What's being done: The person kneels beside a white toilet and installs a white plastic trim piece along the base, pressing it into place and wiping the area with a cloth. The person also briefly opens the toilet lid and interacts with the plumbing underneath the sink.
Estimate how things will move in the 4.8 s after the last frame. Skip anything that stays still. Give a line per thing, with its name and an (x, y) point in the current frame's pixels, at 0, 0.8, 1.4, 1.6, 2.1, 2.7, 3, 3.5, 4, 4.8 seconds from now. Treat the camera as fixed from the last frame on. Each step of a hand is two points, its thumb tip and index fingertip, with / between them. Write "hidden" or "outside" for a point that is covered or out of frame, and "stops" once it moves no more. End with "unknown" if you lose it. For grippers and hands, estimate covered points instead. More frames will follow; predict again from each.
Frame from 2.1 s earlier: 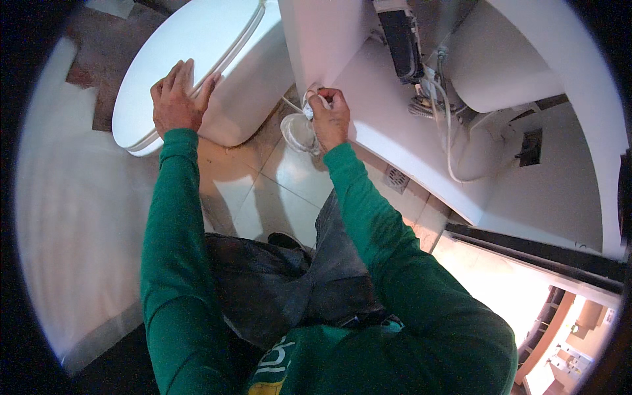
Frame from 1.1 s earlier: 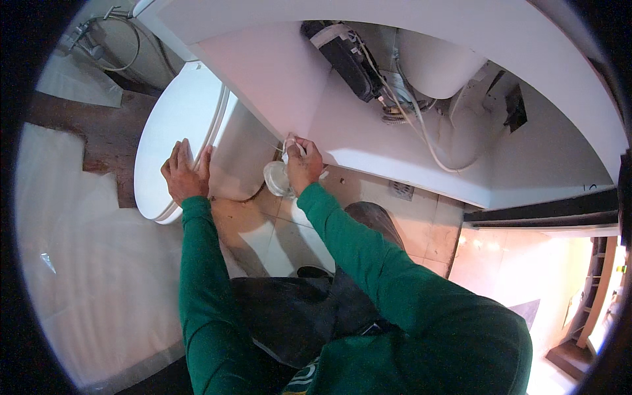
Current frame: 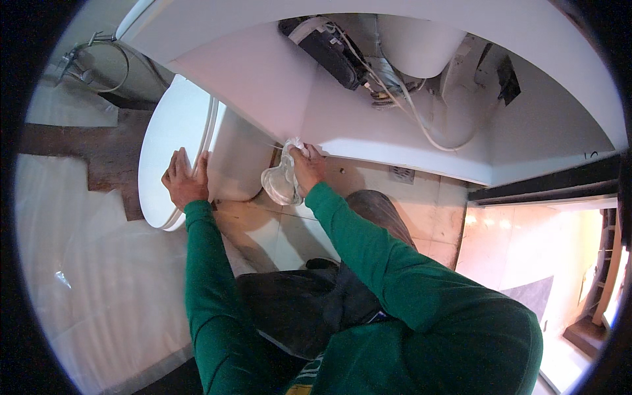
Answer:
white cloth rag: (282, 178) (269, 165) (279, 171) (265, 169) (278, 171) (278, 157) (293, 173) (315, 162) (304, 165) (337, 169)
right hand: (290, 146)/(292, 145) (278, 144)/(281, 132) (285, 145)/(288, 132) (277, 141)/(278, 127) (282, 145)/(288, 134) (278, 141)/(279, 128) (294, 147)/(295, 137) (332, 135)/(328, 134) (310, 140)/(313, 135) (345, 141)/(337, 143)

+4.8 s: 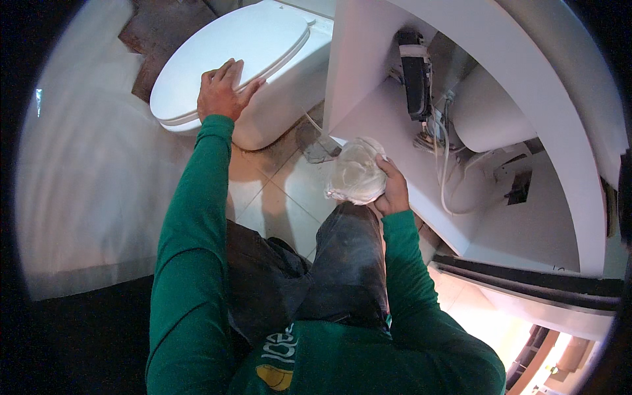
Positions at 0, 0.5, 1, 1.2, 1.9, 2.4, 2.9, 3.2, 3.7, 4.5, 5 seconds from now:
white cloth rag: (357, 172) (343, 181) (317, 145) (308, 146) (305, 144) (304, 143) (314, 148) (326, 138) (325, 142) (337, 132) (337, 138)
right hand: (379, 154)/(369, 151) (371, 155)/(374, 157) (336, 121)/(343, 115) (330, 118)/(335, 111) (334, 119)/(336, 114) (329, 116)/(332, 110) (335, 119)/(339, 114) (339, 113)/(337, 114) (336, 107)/(337, 108) stops

